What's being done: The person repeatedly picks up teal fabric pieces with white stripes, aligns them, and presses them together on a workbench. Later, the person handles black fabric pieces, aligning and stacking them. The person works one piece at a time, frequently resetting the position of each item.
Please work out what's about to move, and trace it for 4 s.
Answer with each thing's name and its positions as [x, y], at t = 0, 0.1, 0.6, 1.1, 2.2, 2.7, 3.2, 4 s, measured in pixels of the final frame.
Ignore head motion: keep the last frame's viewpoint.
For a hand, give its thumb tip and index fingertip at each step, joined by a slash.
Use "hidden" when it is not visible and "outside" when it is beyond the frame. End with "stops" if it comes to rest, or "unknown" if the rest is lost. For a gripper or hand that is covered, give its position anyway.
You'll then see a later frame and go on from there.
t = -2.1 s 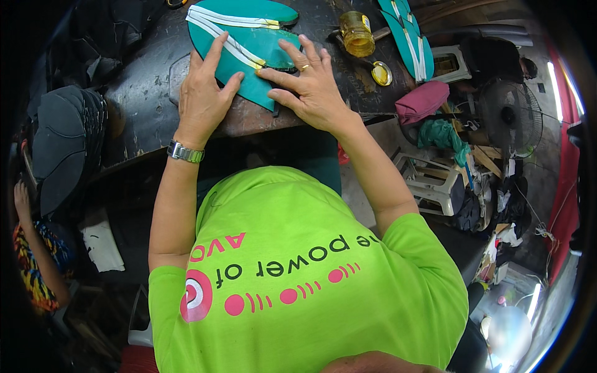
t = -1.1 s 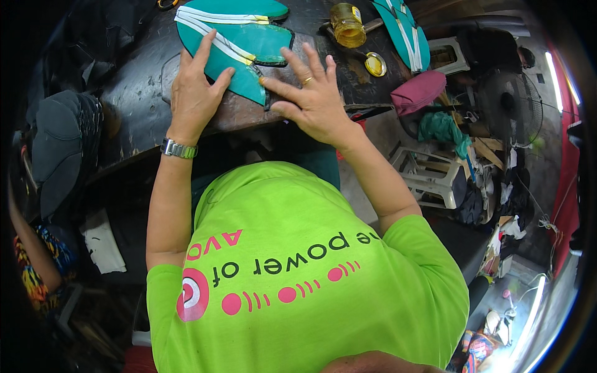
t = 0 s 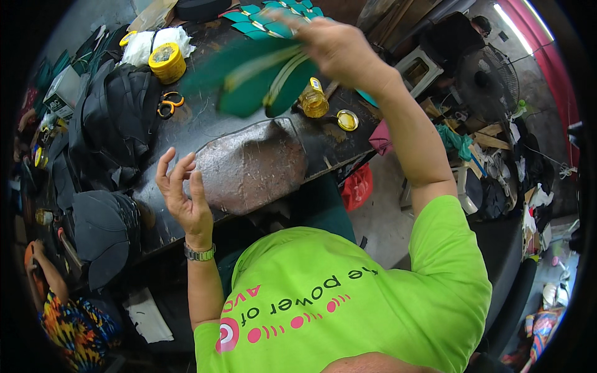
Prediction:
teal fabric piece with white stripes: [257, 73] [285, 36] [308, 57] stops
left hand: [202, 170]/[197, 156] [208, 170]/[204, 157] [227, 175]/[226, 168] [231, 173]/[230, 167] [234, 173]/[232, 166] [236, 176]/[235, 170] [235, 178]/[235, 171] [223, 188]/[218, 167]
right hand: [310, 46]/[276, 18] [323, 33]/outside [329, 68]/[350, 50] [271, 139]/[267, 105] [251, 175]/[237, 141] [255, 173]/[242, 140] [250, 179]/[237, 143] [250, 178]/[238, 141]

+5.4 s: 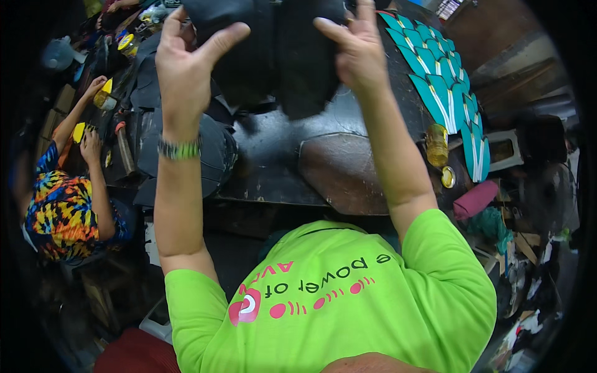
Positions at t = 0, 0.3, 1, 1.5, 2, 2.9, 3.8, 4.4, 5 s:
bunch of black fabric pieces: [241, 47] [310, 128] [317, 150] [311, 150] [313, 150] [322, 157] [173, 131] [182, 133] hidden
black fabric shoe upper: [308, 51] [361, 140] [358, 142] [357, 141] [353, 139] [356, 138] [351, 135] [349, 123] [239, 119]
left hand: [233, 36]/[207, 11] [325, 143]/[304, 105] [326, 174]/[303, 134] [321, 171]/[292, 137] [323, 167]/[298, 135] [314, 168]/[290, 137] [152, 116]/[132, 108] [168, 122]/[134, 121] [196, 142]/[175, 109]
right hand: [305, 23]/outside [357, 124]/[369, 80] [355, 144]/[380, 101] [354, 147]/[380, 105] [343, 157]/[373, 106] [357, 159]/[377, 112] [353, 152]/[386, 103] [350, 153]/[382, 105] [325, 198]/[346, 151]

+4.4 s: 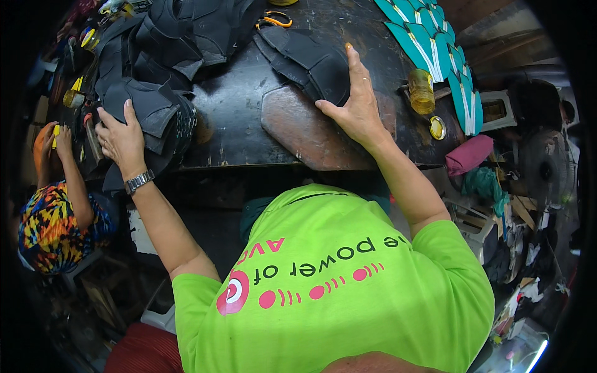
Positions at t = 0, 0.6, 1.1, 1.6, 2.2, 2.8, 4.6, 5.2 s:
black fabric shoe upper: [315, 70] [185, 78] [145, 109] hidden hidden hidden hidden hidden
black fabric shoe upper: hidden [322, 78] [309, 74] [200, 80] [144, 114] stops
black fabric shoe upper: hidden hidden hidden hidden [166, 43] [168, 41] [305, 17] [305, 17]
black fabric shoe upper: hidden hidden hidden hidden hidden hidden [213, 11] [183, 19]
left hand: [129, 101]/[97, 109] [139, 108]/[120, 82] [102, 122]/[101, 108] [192, 119]/[141, 74] [106, 102]/[104, 94] [140, 100]/[106, 96] [156, 101]/[107, 96] [156, 102]/[107, 97]
right hand: [321, 103]/[351, 47] [290, 152]/[301, 89] [319, 113]/[332, 57] [256, 129]/[267, 28] [157, 43]/[147, 7] [183, 39]/outside outside [260, 18]/outside

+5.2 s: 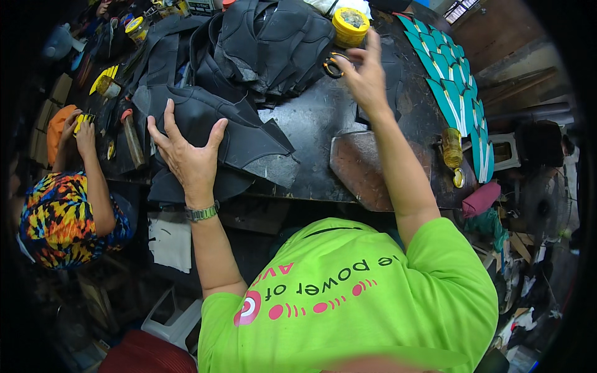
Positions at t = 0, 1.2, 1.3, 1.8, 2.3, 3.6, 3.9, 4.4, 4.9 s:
black fabric shoe upper: [271, 42] [217, 130] [214, 134] [212, 135] [213, 134] hidden hidden hidden hidden
black fabric shoe upper: hidden hidden hidden [248, 28] [377, 81] stops
left hand: [225, 120]/[169, 99] [208, 125]/[163, 109] [208, 123]/[169, 108] [210, 122]/[171, 111] [211, 123]/[170, 112] [163, 189]/[123, 160] [224, 129]/[186, 113] [224, 126]/[187, 112] [221, 130]/[183, 116]
right hand: [335, 61]/[371, 31] [212, 104]/[200, 58] [223, 63]/[223, 19] [265, 22]/outside [383, 106]/[390, 69] [239, 145]/[214, 91] [222, 83]/[217, 50] [194, 57]/[195, 20] [182, 73]/[186, 26]

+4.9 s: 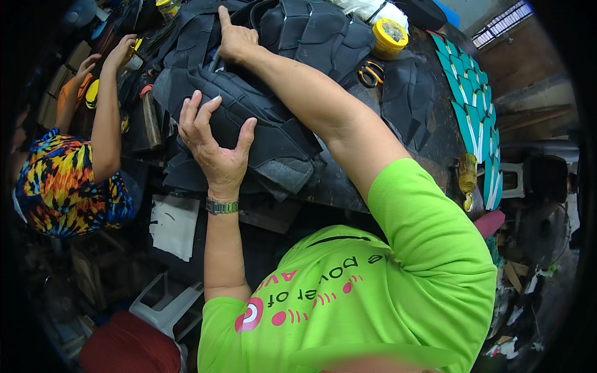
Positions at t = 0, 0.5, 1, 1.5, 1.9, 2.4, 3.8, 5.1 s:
black fabric shoe upper: [238, 126] [244, 120] [252, 127] [248, 127] hidden hidden hidden hidden
black fabric shoe upper: [247, 51] [301, 58] [322, 111] [335, 119] [238, 117] [245, 120] hidden hidden
black fabric shoe upper: hidden hidden hidden hidden hidden hidden [279, 84] [244, 121]
left hand: [254, 119]/[218, 97] [252, 114]/[218, 92] [248, 110]/[214, 90] [245, 108]/[211, 89] [203, 153]/[155, 106] [235, 117]/[191, 99] [210, 134]/[178, 96] [228, 112]/[176, 98]
right hand: [213, 55]/[225, 8] [323, 63]/[334, 13] [351, 129]/[356, 82] [358, 123]/[366, 73] [267, 113]/[269, 48] [272, 60]/[281, 21] [324, 97]/[356, 29] [354, 38]/[369, 25]

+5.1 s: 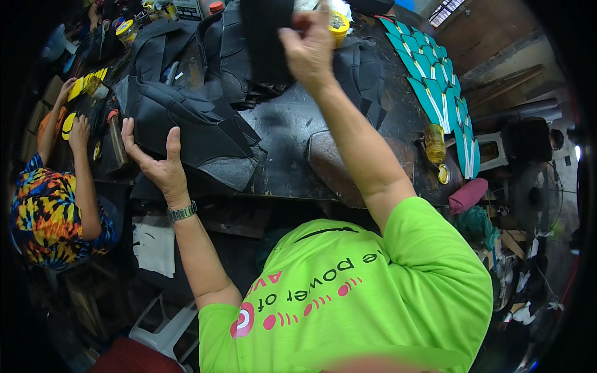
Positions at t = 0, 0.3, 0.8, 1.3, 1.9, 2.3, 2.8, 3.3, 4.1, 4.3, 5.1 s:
black fabric shoe upper: [271, 42] [357, 83] [349, 71] [352, 80] stops
black fabric shoe upper: hidden [281, 53] [281, 53] [281, 53] [278, 53] [258, 53] [186, 137] [187, 139] [189, 138] [187, 135] [182, 141]
black fabric shoe upper: hidden hidden hidden hidden hidden hidden [222, 56] [225, 55] [227, 54] [223, 69] [329, 95]
left hand: [176, 125]/[130, 120] [176, 126]/[130, 120] [177, 127]/[130, 122] [176, 126]/[130, 121] [177, 125]/[130, 120] [171, 126]/[128, 121] [166, 134]/[132, 130] [170, 132]/[112, 137] [166, 136]/[128, 132] [165, 136]/[127, 132] [155, 137]/[126, 131]
right hand: [284, 33]/[296, 17] [364, 84]/[395, 58] [301, 68]/[319, 29] [373, 94]/[371, 59] [284, 55]/[323, 27] [286, 29]/outside [218, 75]/[220, 36] [236, 48]/[254, 10] [190, 63]/[196, 30] [201, 72]/[194, 47] [377, 147]/[381, 106]

